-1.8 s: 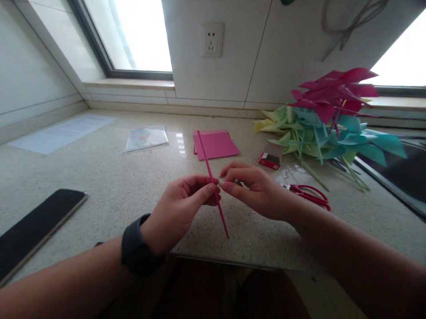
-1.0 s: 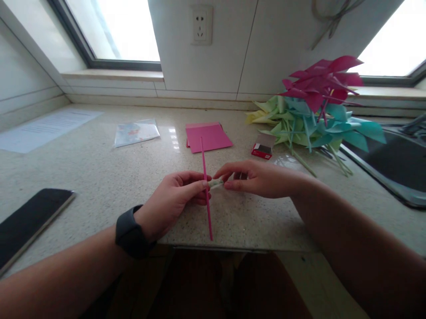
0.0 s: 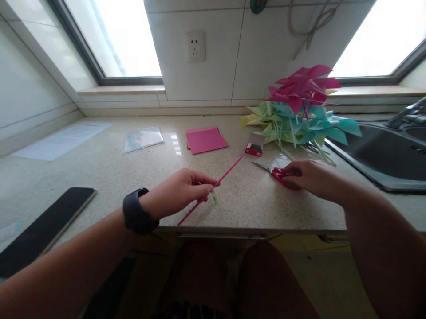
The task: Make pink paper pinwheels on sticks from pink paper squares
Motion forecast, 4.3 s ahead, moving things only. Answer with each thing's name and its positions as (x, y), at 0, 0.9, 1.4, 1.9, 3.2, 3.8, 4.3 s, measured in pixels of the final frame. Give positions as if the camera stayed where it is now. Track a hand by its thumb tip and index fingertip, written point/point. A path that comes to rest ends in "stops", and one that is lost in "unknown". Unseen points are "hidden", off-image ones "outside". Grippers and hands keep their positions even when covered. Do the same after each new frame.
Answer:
pink rolled paper stick: (212, 189) (218, 179) (223, 177) (219, 173) (211, 181) (213, 182) (214, 185)
small clear tape roll: (214, 198) (219, 189) (222, 190) (221, 186) (233, 162) hidden hidden
red-handled scissors: (268, 175) (259, 185) (253, 183) (254, 178) (257, 170) (263, 160) (263, 160)
left hand: (217, 190)/(221, 188) (224, 180)/(228, 177) (224, 180)/(234, 177) (224, 176)/(229, 174) (212, 179)/(214, 175) (215, 180)/(217, 178) (219, 189)/(219, 176)

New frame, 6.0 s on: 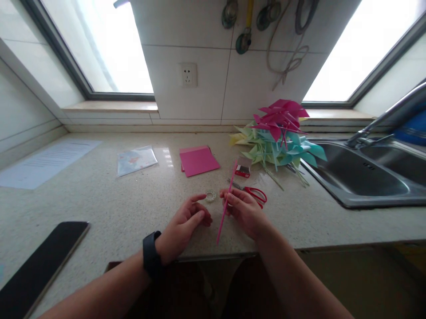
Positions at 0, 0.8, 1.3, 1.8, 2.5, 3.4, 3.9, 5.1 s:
pink rolled paper stick: (227, 203) (194, 176) (188, 177) stops
small clear tape roll: (211, 196) (211, 196) (209, 196) (223, 172) hidden hidden (222, 176) (222, 176)
pink paper square: (200, 161) (200, 161) (200, 161) (200, 161) (198, 161) (199, 161) (208, 165) (214, 212)
pink paper square: hidden hidden hidden hidden hidden hidden (186, 155) (199, 160)
left hand: (207, 210)/(209, 198) (212, 224)/(216, 222) (213, 224)/(216, 223) (213, 224)/(216, 223) (213, 223)/(216, 223) (213, 224)/(217, 222) (209, 223)/(217, 224) (211, 231)/(215, 225)
right hand: (226, 193)/(220, 196) (203, 177)/(203, 169) (201, 189)/(200, 181) (220, 174)/(222, 169) (195, 174)/(195, 167) (200, 170)/(201, 163) (233, 169)/(231, 167) (204, 175)/(203, 168)

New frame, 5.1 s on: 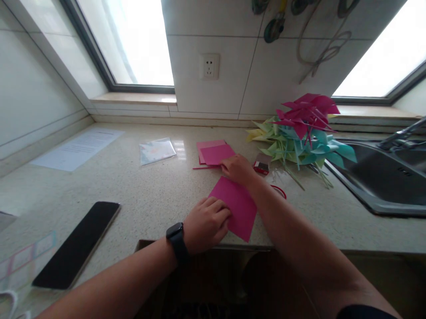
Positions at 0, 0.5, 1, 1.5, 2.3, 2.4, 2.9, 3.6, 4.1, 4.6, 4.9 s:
pink paper square: (232, 206) (232, 206) (233, 207) (236, 213) (243, 219) (243, 219) (243, 218) (242, 218) (240, 223) (249, 238) (252, 246)
left hand: (229, 223)/(233, 218) (229, 223)/(233, 218) (228, 221)/(231, 219) (227, 223)/(232, 223) (233, 225)/(235, 224) (233, 225)/(234, 223) (239, 238)/(238, 229) (234, 228)/(231, 226) (242, 252)/(237, 212) (240, 255)/(243, 228) (242, 265)/(246, 235)
right hand: (220, 169)/(220, 163) (220, 160)/(220, 159) (228, 172)/(225, 168) (251, 252)/(243, 238) (258, 247)/(252, 245) (258, 247)/(252, 245) (257, 229)/(252, 229) (252, 220)/(250, 212) (250, 230)/(250, 219) (260, 244)/(259, 236) (264, 255)/(262, 243)

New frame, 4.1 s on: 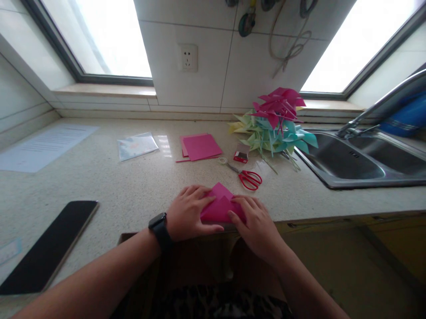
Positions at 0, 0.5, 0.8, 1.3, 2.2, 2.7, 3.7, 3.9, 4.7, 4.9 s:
pink paper square: (220, 206) (228, 217) (230, 223) (231, 228) (230, 220) (229, 205) (209, 199) stops
left hand: (223, 231)/(219, 198) (222, 233)/(224, 211) (223, 242)/(227, 217) (226, 250)/(227, 214) (225, 229)/(225, 208) (205, 188)/(205, 178) (212, 196)/(212, 192) stops
right hand: (231, 211)/(231, 203) (238, 222)/(239, 216) (242, 231)/(241, 221) (239, 232)/(241, 216) (236, 221)/(240, 209) (237, 205)/(236, 203) (227, 190)/(226, 192) (228, 190)/(225, 193) (227, 192)/(227, 198) (227, 191)/(227, 198)

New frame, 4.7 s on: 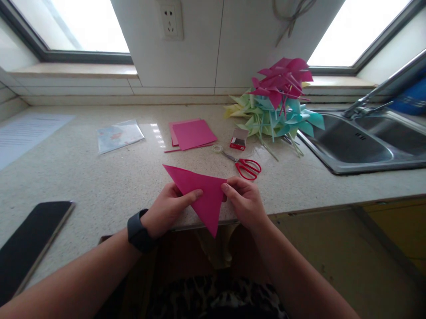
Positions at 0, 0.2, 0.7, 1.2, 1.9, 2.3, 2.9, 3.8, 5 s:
left hand: (202, 192)/(205, 186) (202, 191)/(204, 186) (202, 190)/(203, 186) (203, 190)/(204, 186) (203, 190)/(204, 186) (202, 191)/(204, 186) (202, 190)/(204, 186) (203, 190)/(204, 186) (186, 173)/(189, 173)
right hand: (221, 184)/(222, 191) (221, 184)/(221, 191) (220, 185)/(222, 194) (221, 184)/(222, 193) (219, 185)/(222, 193) (220, 185)/(222, 193) (220, 186)/(221, 193) (221, 185)/(223, 194) (227, 185)/(230, 195)

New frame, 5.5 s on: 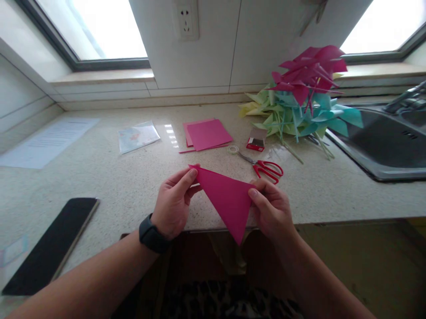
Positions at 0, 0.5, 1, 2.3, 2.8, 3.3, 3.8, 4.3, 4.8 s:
left hand: (197, 170)/(197, 168) (192, 167)/(193, 168) (191, 168)/(191, 167) (194, 167)/(192, 166) (191, 166)/(189, 168) (191, 167)/(188, 169) (204, 175)/(206, 173) (202, 175)/(202, 178) (199, 174)/(201, 179)

